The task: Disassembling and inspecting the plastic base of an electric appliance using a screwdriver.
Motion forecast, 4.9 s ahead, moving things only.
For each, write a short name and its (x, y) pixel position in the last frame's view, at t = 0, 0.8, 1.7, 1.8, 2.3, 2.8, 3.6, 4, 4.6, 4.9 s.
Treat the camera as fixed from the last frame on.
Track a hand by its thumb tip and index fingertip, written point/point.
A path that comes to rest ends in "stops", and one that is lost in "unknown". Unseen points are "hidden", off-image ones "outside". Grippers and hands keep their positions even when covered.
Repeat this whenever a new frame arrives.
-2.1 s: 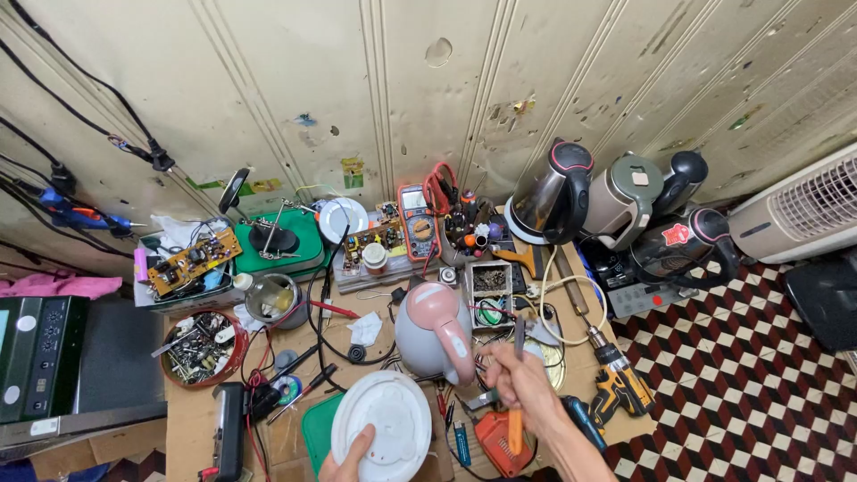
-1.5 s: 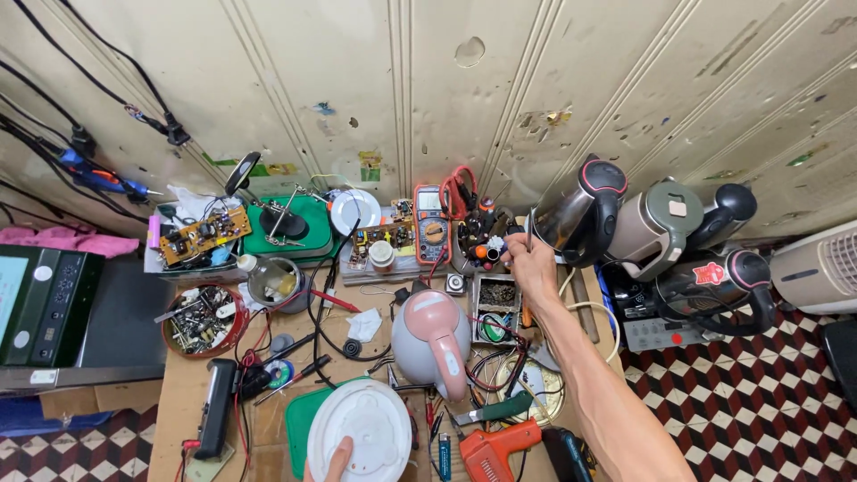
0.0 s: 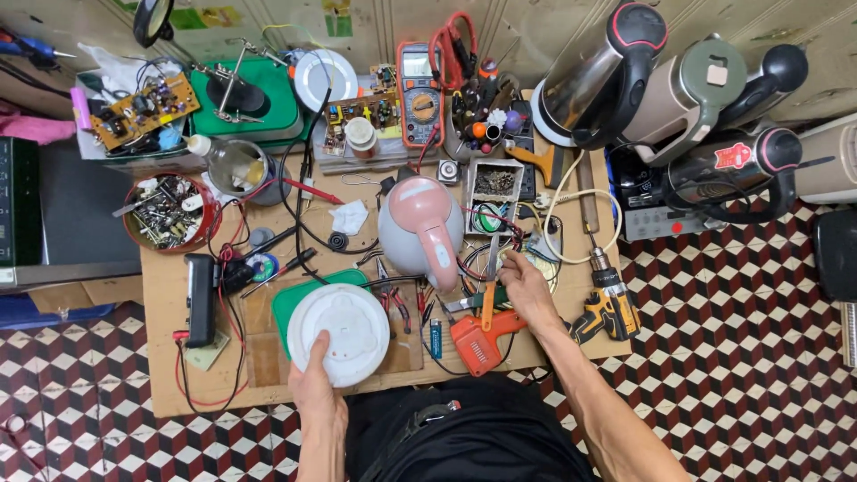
round white plastic kettle base: (339, 335) (301, 358) (293, 373) (277, 376) (250, 372) (265, 361) (282, 330) (282, 320) (298, 332) (302, 323)
screwdriver with black and red handle: (283, 270) (283, 270) (283, 270) (283, 270) (307, 294) (338, 325) (346, 348) (336, 355) (323, 366) (352, 360)
left hand: (323, 337)/(313, 327) (287, 363)/(276, 354) (281, 379)/(285, 371) (266, 382)/(272, 371) (229, 377)/(245, 365) (247, 364)/(260, 350) (259, 346)/(249, 330) (254, 337)/(272, 327) (265, 331)/(288, 318) (273, 323)/(288, 315)
right hand: (504, 271)/(508, 252) (425, 323)/(424, 317) (281, 294)/(278, 286) (284, 273)/(273, 267) (309, 256)/(305, 252) (317, 331)/(316, 314) (312, 345)/(321, 341) (282, 356)/(284, 350) (317, 377)/(313, 348) (346, 378)/(342, 349)

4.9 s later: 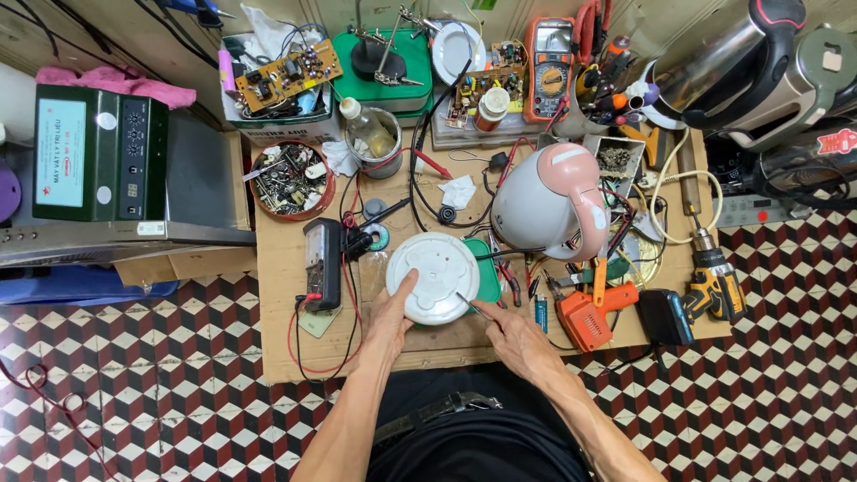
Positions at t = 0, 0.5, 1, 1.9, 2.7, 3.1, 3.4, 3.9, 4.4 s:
round white plastic kettle base: (433, 278) (424, 282) (410, 287) (439, 288) (431, 294) (426, 292) (429, 291) (439, 284) (441, 288)
screwdriver with black and red handle: (487, 315) (486, 306) (462, 289) (467, 279) (466, 313) (459, 317) (454, 324) (461, 326) (466, 324)
left hand: (412, 274)/(412, 273) (398, 276)/(409, 277) (382, 286)/(394, 282) (445, 305)/(430, 232) (429, 302)/(423, 284) (422, 300)/(410, 292) (423, 300)/(422, 277) (436, 298)/(432, 274) (442, 298)/(440, 280)
right hand: (494, 327)/(480, 302) (484, 300)/(472, 277) (449, 289)/(451, 268) (464, 290)/(448, 262) (471, 315)/(452, 292) (456, 317)/(441, 295) (449, 313)/(436, 298) (454, 311)/(443, 295) (460, 307)/(444, 296)

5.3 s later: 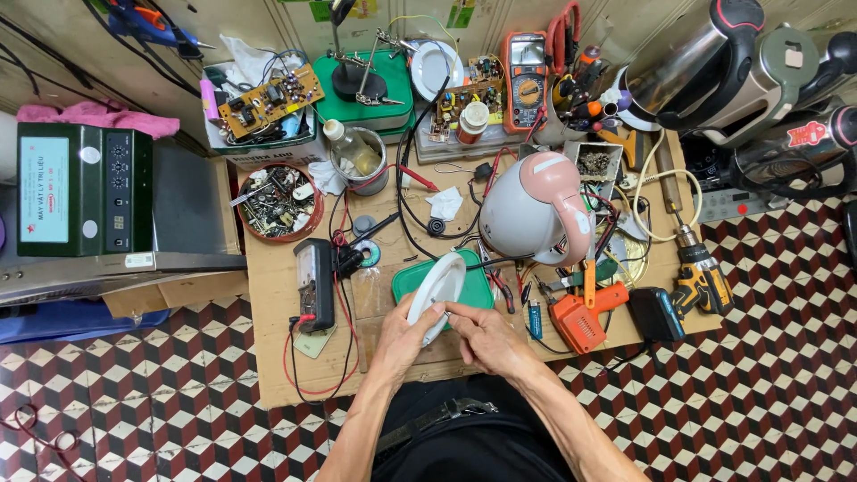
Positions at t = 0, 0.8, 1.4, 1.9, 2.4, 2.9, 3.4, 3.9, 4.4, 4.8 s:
round white plastic kettle base: (437, 297) (435, 297) (438, 296) (440, 299) (448, 291) (453, 290) (453, 290) (444, 290) (441, 292) (453, 280)
screwdriver with black and red handle: (463, 329) (483, 325) (520, 318) (510, 316) (519, 313) (516, 313) (518, 312) (518, 309) (516, 313) (516, 330)
left hand: (439, 306)/(439, 290) (433, 301)/(433, 286) (405, 300)/(414, 284) (407, 301)/(417, 285) (417, 298)/(418, 272) (425, 302)/(427, 278) (423, 303)/(429, 283) (404, 299)/(410, 270) (400, 295)/(403, 269) (412, 289)/(424, 272)
right hand: (455, 319)/(441, 308) (471, 327)/(462, 295) (508, 292)/(497, 283) (485, 303)/(480, 287) (501, 294)/(491, 283) (500, 295)/(496, 274) (500, 296)/(496, 273) (496, 300)/(495, 277) (490, 311)/(488, 291) (499, 302)/(496, 302)

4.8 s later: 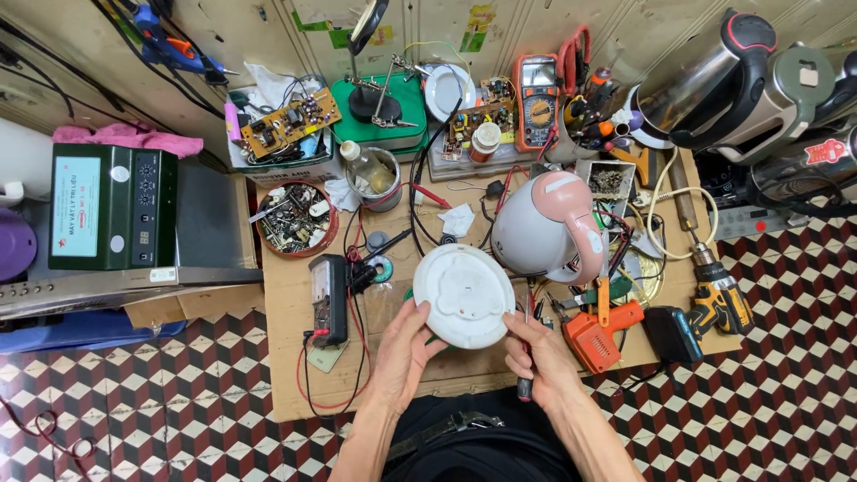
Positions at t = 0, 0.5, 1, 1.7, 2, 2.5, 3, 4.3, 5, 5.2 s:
round white plastic kettle base: (463, 296) (447, 302) (445, 305) (447, 304) (448, 300) (443, 284) (438, 295) (455, 295) (450, 293) (444, 290)
screwdriver with black and red handle: (526, 347) (508, 352) (511, 354) (514, 350) (523, 321) (503, 330) (495, 324) (522, 318) (515, 323) (510, 325)
left hand: (422, 305)/(434, 288) (423, 300)/(434, 290) (410, 294)/(436, 293) (405, 299)/(437, 293) (413, 301)/(436, 293) (420, 302)/(434, 289) (416, 297)/(436, 290) (403, 289)/(441, 280) (411, 292)/(437, 284) (423, 301)/(437, 285)
right hand: (509, 318)/(506, 318) (491, 319)/(494, 330) (492, 320)/(488, 330) (496, 313)/(490, 323) (522, 303)/(505, 305) (496, 325)/(494, 311) (482, 321)/(488, 317) (512, 309)/(516, 307) (504, 316)/(505, 313) (498, 318)/(500, 315)

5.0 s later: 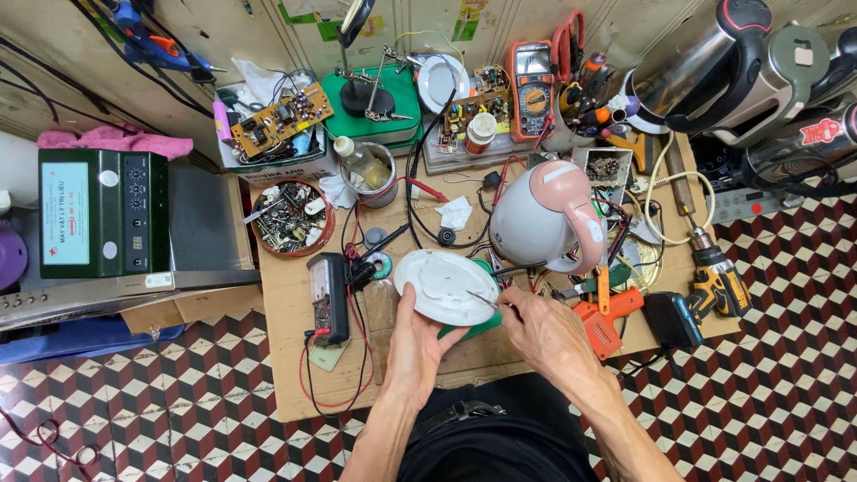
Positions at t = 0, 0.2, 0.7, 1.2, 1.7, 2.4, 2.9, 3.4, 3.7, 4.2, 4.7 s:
round white plastic kettle base: (446, 287) (440, 284) (431, 284) (432, 291) (428, 297) stops
screwdriver with black and red handle: (513, 315) (507, 317) (497, 322) (474, 328) (460, 339) (460, 343) (460, 350) (462, 349) stops
left hand: (406, 287)/(433, 278) (419, 296)/(433, 279) (446, 320)/(430, 282) (439, 325)/(432, 291) (432, 324)/(431, 302) stops
right hand: (501, 308)/(502, 304) (496, 311)/(497, 307) (485, 318)/(484, 310) (469, 326)/(456, 302) (453, 328)/(439, 313) (448, 328)/(433, 313) (450, 332)/(434, 319) (454, 333)/(436, 316) (451, 337)/(439, 317) stops

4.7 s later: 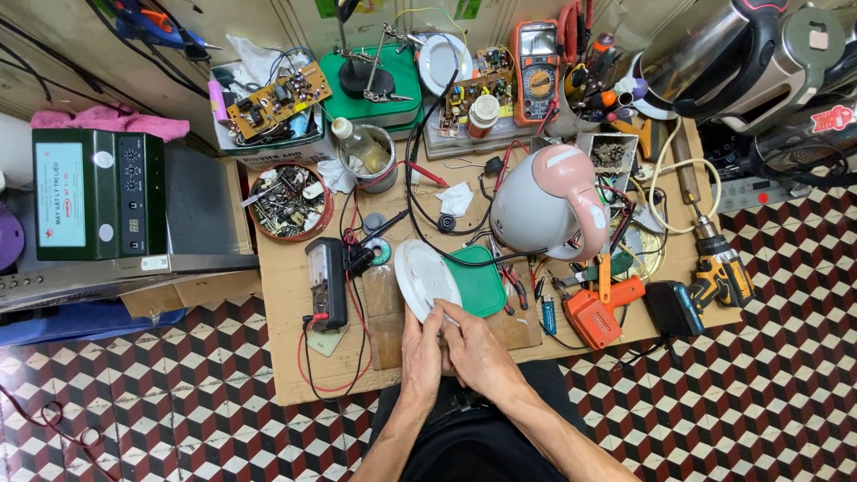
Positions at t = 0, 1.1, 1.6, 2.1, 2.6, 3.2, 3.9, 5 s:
round white plastic kettle base: (427, 285) (427, 287) (422, 286) (424, 294) (438, 299) (485, 265) (518, 262) (506, 265)
orange-handled knife: (605, 261) (605, 261) (605, 261) (605, 261) (605, 261) (615, 254) (709, 268) (690, 259)
screwdriver with black and red handle: (467, 335) (468, 308) (454, 319) (465, 350) (469, 363) (505, 337) (525, 337) hidden
left hand: (434, 307)/(424, 284) (422, 312)/(423, 292) (423, 308)/(411, 284) (427, 300)/(420, 282) (443, 306)/(435, 287) (484, 299)/(502, 261) (504, 313)/(549, 267) (505, 311)/(539, 278)
right hand: (445, 321)/(432, 300) (448, 305)/(451, 316) (440, 307)/(440, 322) (441, 313)/(433, 324) (537, 299)/(523, 303) (605, 255)/(616, 248) (640, 288)/(607, 260) (627, 304)/(573, 292)

